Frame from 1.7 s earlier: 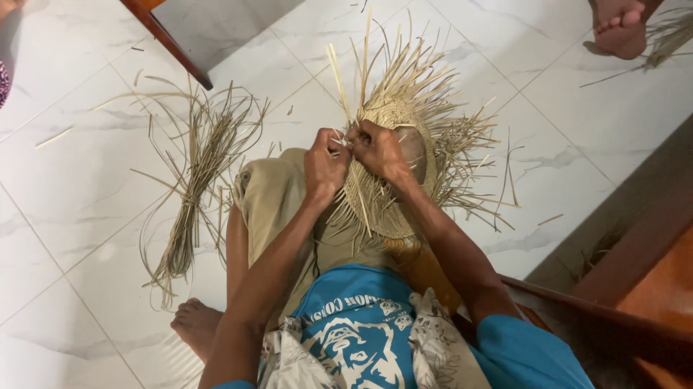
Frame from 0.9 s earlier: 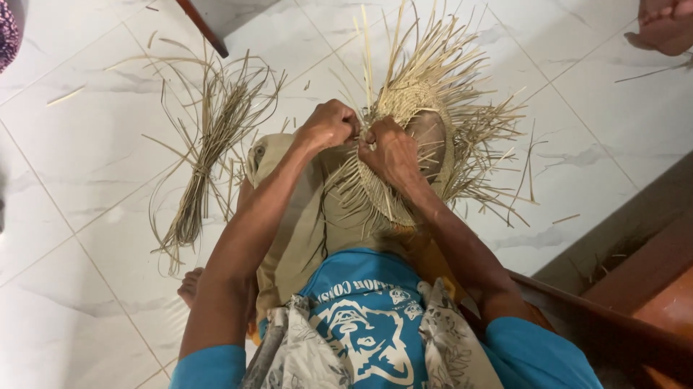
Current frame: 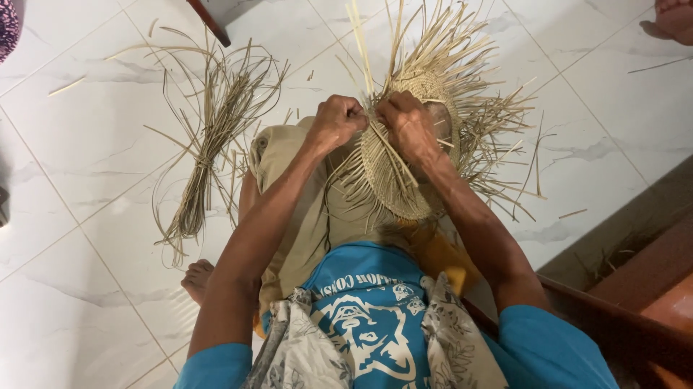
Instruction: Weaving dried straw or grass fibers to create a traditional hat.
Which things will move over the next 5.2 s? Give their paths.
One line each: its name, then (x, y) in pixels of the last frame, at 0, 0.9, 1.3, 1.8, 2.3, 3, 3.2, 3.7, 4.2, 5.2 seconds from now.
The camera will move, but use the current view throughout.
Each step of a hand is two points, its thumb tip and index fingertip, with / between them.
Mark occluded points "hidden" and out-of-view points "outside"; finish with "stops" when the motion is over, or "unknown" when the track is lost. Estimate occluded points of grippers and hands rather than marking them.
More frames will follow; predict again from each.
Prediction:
left hand: (364, 122)/(365, 122) (358, 122)/(366, 126) (369, 122)/(368, 126) (362, 117)/(365, 118) (365, 121)/(368, 123) (373, 118)/(370, 121) (371, 116)/(367, 114) (362, 129)/(364, 121) (371, 126)/(365, 129) (375, 136)/(369, 131)
right hand: (380, 117)/(383, 114) (371, 115)/(370, 112) (373, 105)/(366, 106) (375, 119)/(371, 114) (377, 117)/(374, 115) (389, 132)/(371, 132) (374, 116)/(367, 109) (367, 132)/(363, 122) (381, 139)/(381, 131) (385, 141)/(385, 127)

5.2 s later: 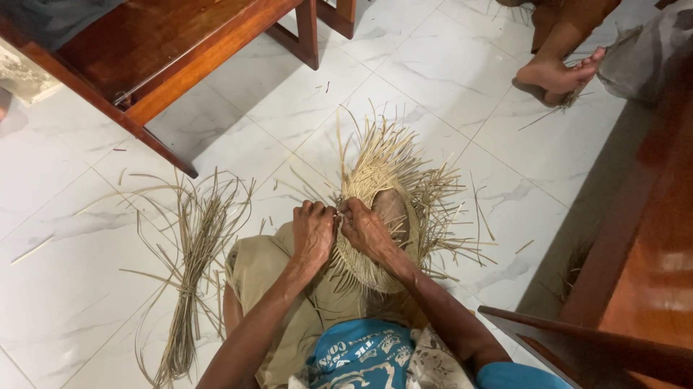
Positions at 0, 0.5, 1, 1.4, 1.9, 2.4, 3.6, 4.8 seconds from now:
left hand: (336, 218)/(330, 216) (325, 221)/(322, 221) (326, 218)/(329, 218) (327, 221)/(329, 225) (321, 221)/(329, 226) (328, 219)/(333, 220) (328, 222)/(335, 225) (336, 215)/(335, 219)
right hand: (345, 222)/(343, 210) (346, 226)/(339, 220) (340, 230)/(348, 233) (340, 224)/(342, 226) (343, 225)/(339, 223) (341, 224)/(336, 222) (343, 221)/(340, 223) (351, 219)/(353, 217)

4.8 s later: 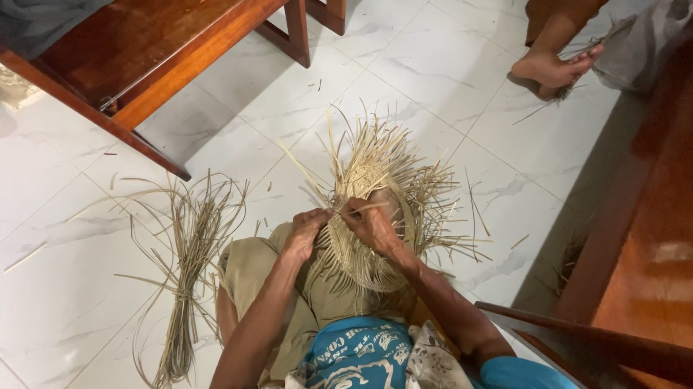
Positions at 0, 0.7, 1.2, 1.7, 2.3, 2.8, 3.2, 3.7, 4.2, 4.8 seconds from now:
left hand: (331, 211)/(331, 215) (335, 212)/(333, 215) (334, 218)/(336, 219) (336, 215)/(335, 220) (328, 214)/(330, 218) (335, 215)/(332, 212) (338, 212)/(336, 216) (328, 215)/(328, 212) (330, 203)/(328, 213) (318, 216)/(325, 218)
right hand: (346, 214)/(349, 212) (347, 218)/(342, 216) (336, 200)/(336, 200) (334, 205)/(336, 202) (340, 220)/(335, 216) (341, 217)/(334, 208) (339, 215)/(339, 205) (337, 219)/(339, 222) (346, 217)/(336, 209) (330, 228)/(340, 221)

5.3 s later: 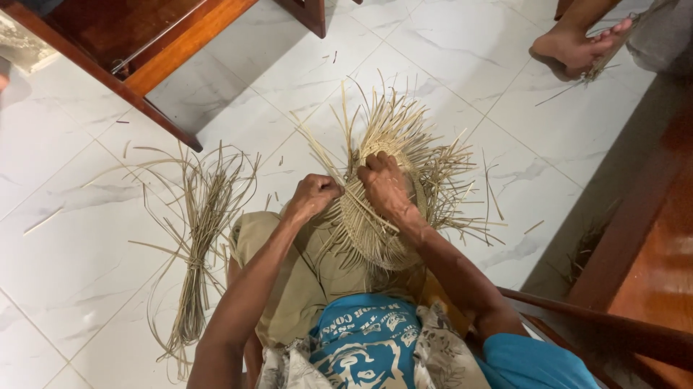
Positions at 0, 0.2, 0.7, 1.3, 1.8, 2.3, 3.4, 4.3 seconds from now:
left hand: (338, 194)/(338, 196) (334, 193)/(335, 198) (333, 191)/(334, 197) (335, 184)/(341, 187) (336, 179)/(339, 185) (335, 185)/(342, 183) (340, 176)/(341, 180) (344, 183)/(340, 182)
right hand: (365, 179)/(366, 181) (353, 200)/(347, 194) (344, 190)/(343, 185) (347, 187)/(342, 169) (347, 180)/(347, 179) (345, 182)/(344, 181) (354, 183)/(351, 180) (347, 183)/(347, 175)

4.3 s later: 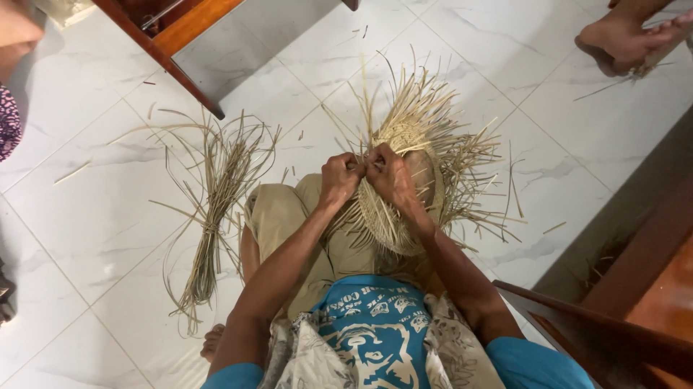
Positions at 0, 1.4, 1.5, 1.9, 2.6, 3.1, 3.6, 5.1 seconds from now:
left hand: (365, 169)/(361, 167) (341, 169)/(356, 170) (340, 168)/(356, 169) (352, 166)/(354, 167) (349, 170)/(353, 173) (357, 157)/(358, 160) stops
right hand: (368, 169)/(368, 161) (360, 174)/(365, 173) (361, 171)/(367, 170) (371, 158)/(374, 157) (361, 171)/(365, 166) (366, 148)/(364, 154) (368, 156)/(367, 147) (374, 155)/(373, 148)

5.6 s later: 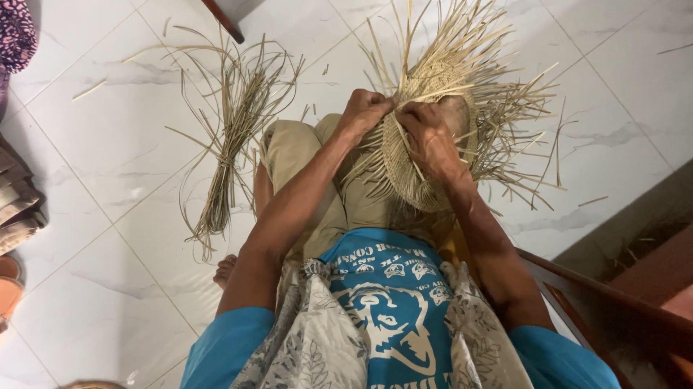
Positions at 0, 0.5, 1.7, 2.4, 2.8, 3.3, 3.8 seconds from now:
left hand: (391, 106)/(388, 117) (400, 100)/(393, 112) (401, 99)/(397, 100) (376, 102)/(385, 106) (379, 108)/(386, 110) stops
right hand: (408, 127)/(395, 117) (417, 136)/(399, 126) (409, 95)/(408, 98) (402, 116)/(403, 119) (412, 108)/(407, 110) (402, 107)/(398, 105) (395, 101)/(395, 106)

